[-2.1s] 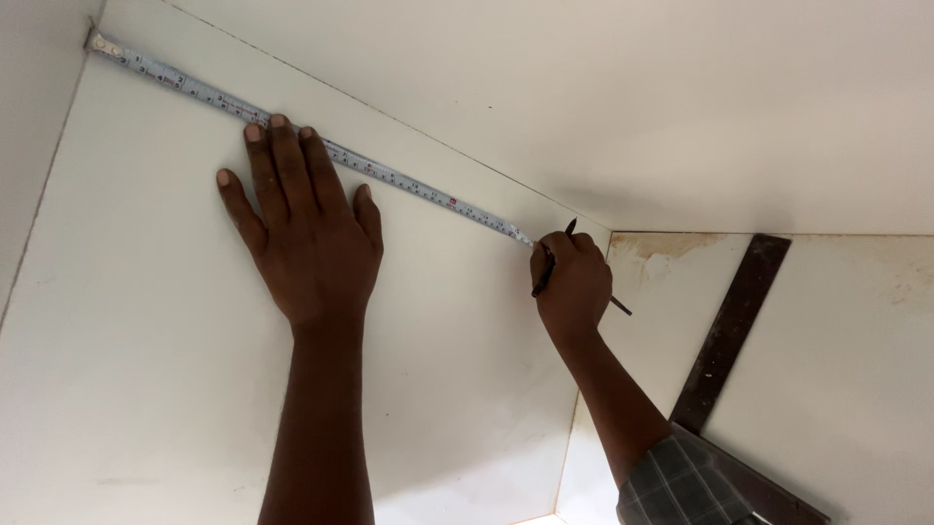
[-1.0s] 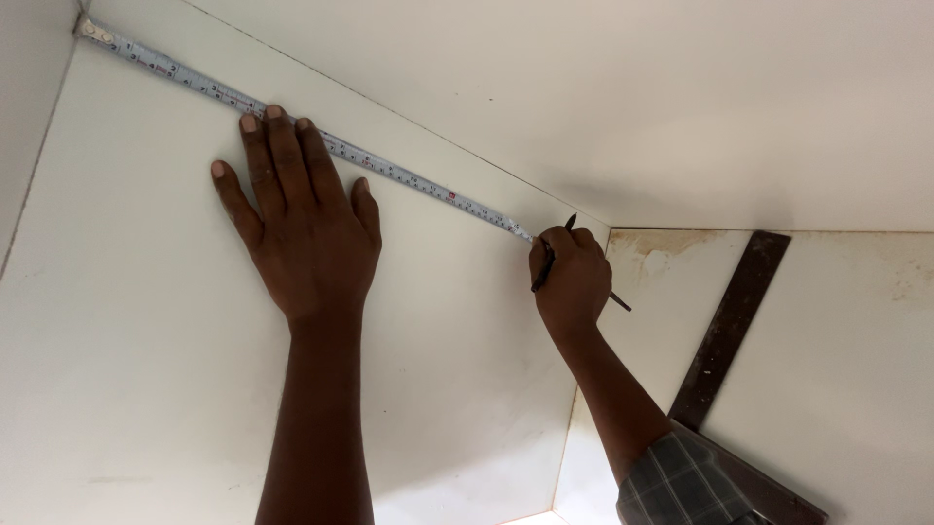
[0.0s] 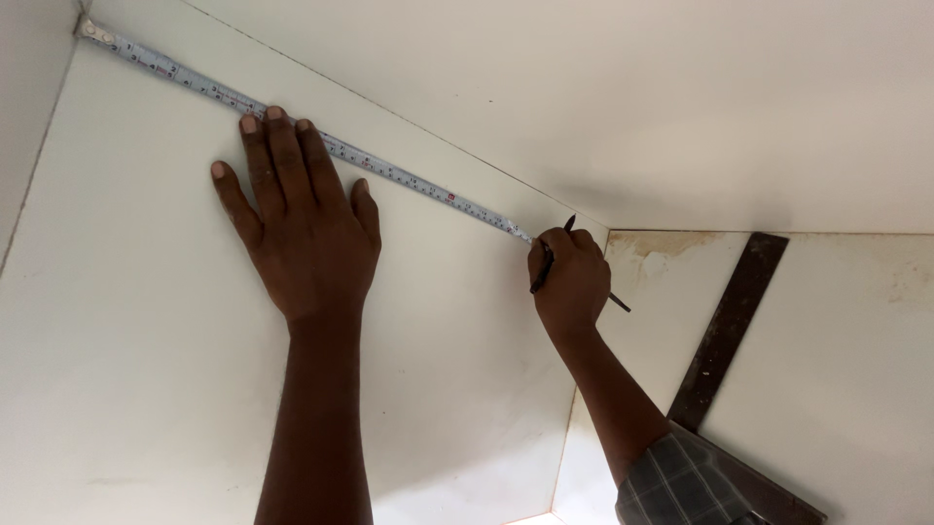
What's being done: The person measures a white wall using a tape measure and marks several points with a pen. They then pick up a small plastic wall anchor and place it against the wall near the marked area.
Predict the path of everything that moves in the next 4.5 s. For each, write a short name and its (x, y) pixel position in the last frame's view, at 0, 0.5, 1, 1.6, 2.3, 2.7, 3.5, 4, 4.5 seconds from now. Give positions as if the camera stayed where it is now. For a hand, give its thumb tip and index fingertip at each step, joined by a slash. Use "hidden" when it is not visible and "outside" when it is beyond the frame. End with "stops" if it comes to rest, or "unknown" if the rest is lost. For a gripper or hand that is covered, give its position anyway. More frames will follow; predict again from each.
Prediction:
red and grey tape measure: (355, 156) (354, 156) (357, 156) (354, 157) (366, 162) (355, 161) (353, 161) (358, 162) (431, 189)
left hand: (356, 176)/(296, 133) (358, 176)/(297, 134) (358, 176)/(297, 133) (357, 182)/(296, 124) (360, 186)/(300, 131) (360, 186)/(296, 129) (354, 182)/(294, 142) (365, 181)/(299, 134) (380, 184)/(341, 145)

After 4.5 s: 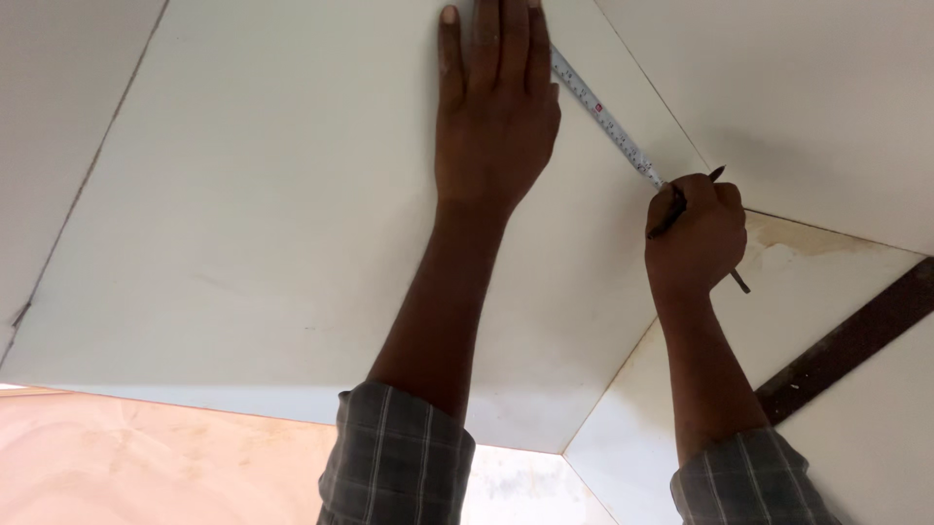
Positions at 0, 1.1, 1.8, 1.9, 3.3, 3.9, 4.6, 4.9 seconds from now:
red and grey tape measure: (584, 93) (608, 122) (610, 122) (612, 122) (606, 114) (606, 110) (607, 110) (612, 106)
black pen: (680, 204) (681, 203) (682, 203) (684, 202) (683, 204) (682, 204) (696, 191) (724, 140)
left hand: (540, 67)/(521, 4) (561, 91)/(572, 77) (553, 99)/(584, 74) (557, 102)/(578, 85) (573, 103)/(586, 82) stops
right hand: (670, 189)/(673, 193) (672, 192)/(673, 199) (675, 190)/(674, 199) (675, 190)/(675, 199) (675, 188)/(675, 200) (674, 185)/(676, 199) (687, 172)/(695, 145) (705, 112)/(689, 93)

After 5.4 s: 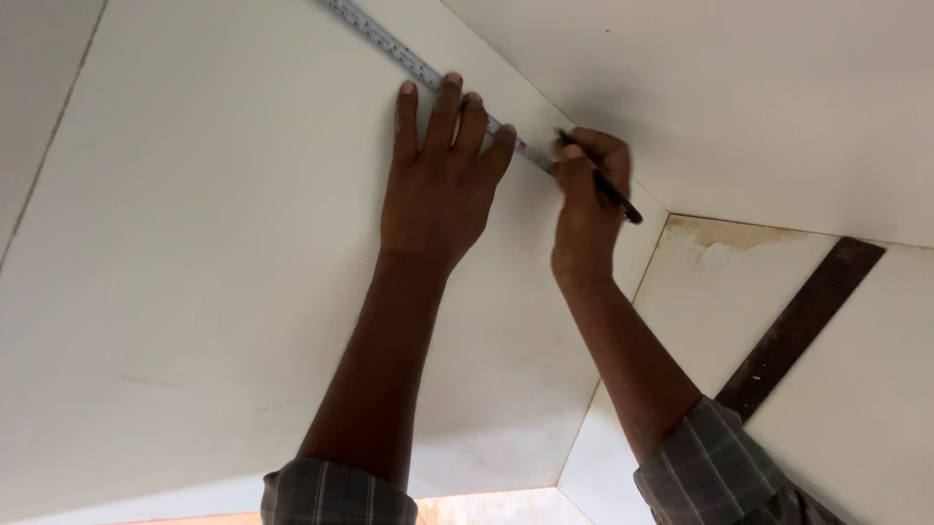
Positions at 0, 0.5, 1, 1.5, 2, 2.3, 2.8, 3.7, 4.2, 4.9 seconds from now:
red and grey tape measure: (522, 147) (524, 149) (496, 125) stops
right hand: (579, 151)/(580, 134) (559, 150)/(563, 147) (553, 147)/(558, 142) stops

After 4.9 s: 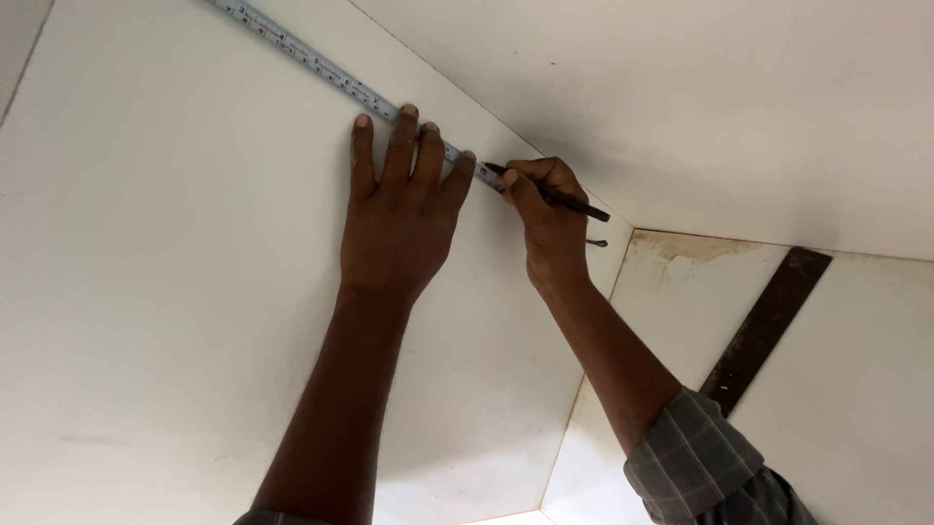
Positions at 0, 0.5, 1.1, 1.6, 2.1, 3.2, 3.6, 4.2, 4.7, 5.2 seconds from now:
red and grey tape measure: (451, 152) (450, 151) (450, 152) (451, 152) (450, 152) (485, 175) (483, 175) (482, 176) (483, 179) (378, 158)
black pen: (546, 191) (546, 191) (547, 192) (546, 193) (546, 192) (552, 204) (553, 226) (551, 226) (551, 227) (559, 258)
left hand: (451, 179)/(459, 154) (450, 180)/(459, 154) (451, 180)/(458, 154) (455, 177)/(460, 153) (450, 180)/(458, 152) (451, 179)/(458, 154) (450, 182)/(457, 157) (452, 184)/(458, 156) (453, 189)/(459, 160) (479, 271)/(479, 238)
right hand: (512, 173)/(512, 173) (512, 173)/(512, 174) (511, 172)/(512, 173) (511, 173)/(512, 173) (511, 174)/(513, 175) (529, 182)/(531, 171) (529, 216)/(537, 199) (529, 215)/(533, 197) (525, 215)/(532, 199) (540, 249)/(544, 243)

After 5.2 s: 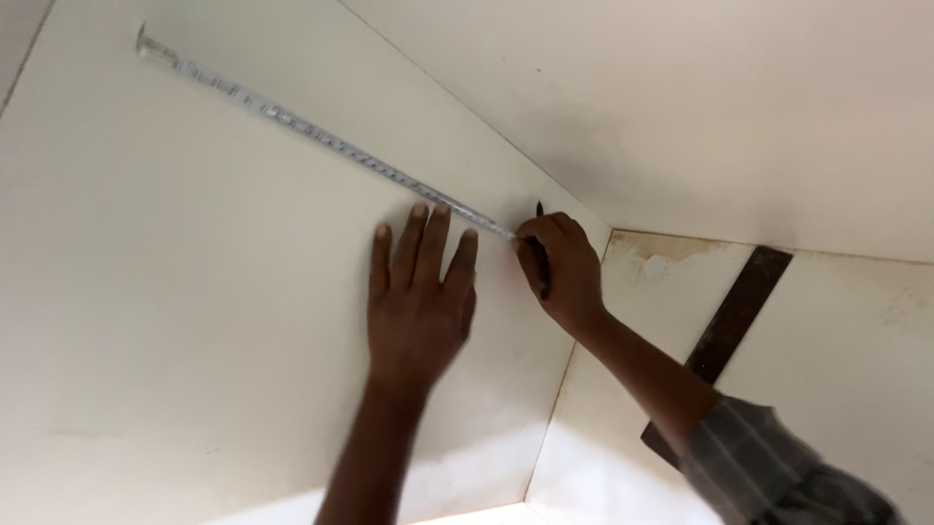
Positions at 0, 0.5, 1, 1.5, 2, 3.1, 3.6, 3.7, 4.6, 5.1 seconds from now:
red and grey tape measure: (358, 155) (556, 283) (552, 419) (523, 364) (499, 200) (490, 167) (490, 170) (490, 170) (488, 168) (486, 163)
black pen: (541, 254) (604, 403) (656, 479) (647, 356) (610, 252) (604, 255) (605, 257) (604, 256) (557, 200) (545, 203)
left hand: (462, 268)/(462, 235) (568, 389)/(567, 367) (517, 445)/(505, 455) (468, 386)/(465, 378) (431, 160)/(429, 188) (416, 113)/(415, 146) (412, 124)/(416, 149) (410, 124)/(415, 150) (435, 126)/(433, 152) (437, 131)/(435, 150)
right hand: (523, 246)/(526, 239) (576, 401)/(573, 384) (608, 448)/(605, 436) (620, 345)/(613, 343) (584, 248)/(587, 240) (598, 244)/(595, 230) (591, 244)/(597, 235) (593, 243)/(600, 237) (524, 179)/(513, 179) (510, 178)/(506, 177)

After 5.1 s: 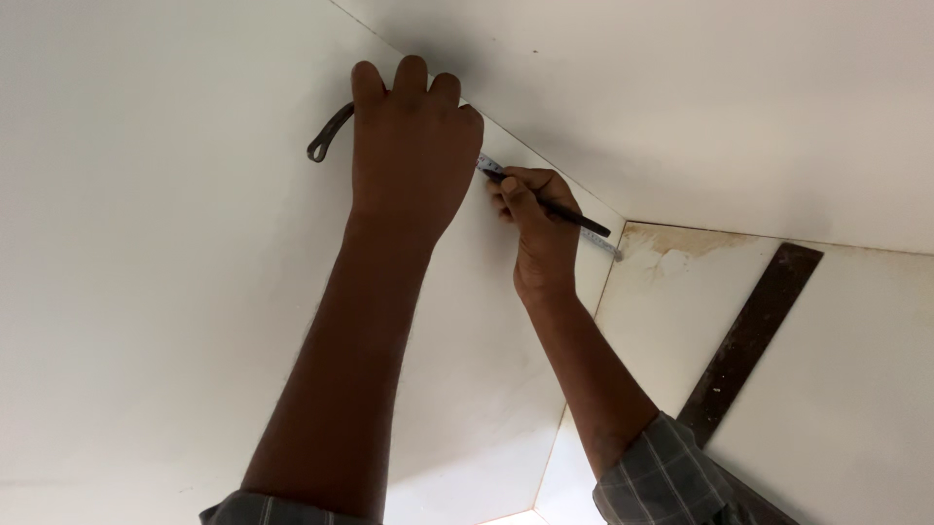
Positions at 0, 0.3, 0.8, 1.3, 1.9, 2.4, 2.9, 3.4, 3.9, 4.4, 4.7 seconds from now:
black pen: (549, 204) (550, 204) (547, 203) (547, 205) (548, 204) (549, 202) (548, 201) (547, 202) (550, 202) (578, 200) (581, 202)
right hand: (512, 179)/(509, 178) (510, 180)/(507, 179) (510, 178)/(507, 177) (508, 177)/(505, 179) (507, 177)/(505, 181) (510, 177)/(509, 180) (511, 176)/(510, 178) (509, 178)/(506, 181) (509, 177)/(508, 182) (547, 179)/(536, 186) (551, 183)/(529, 204)

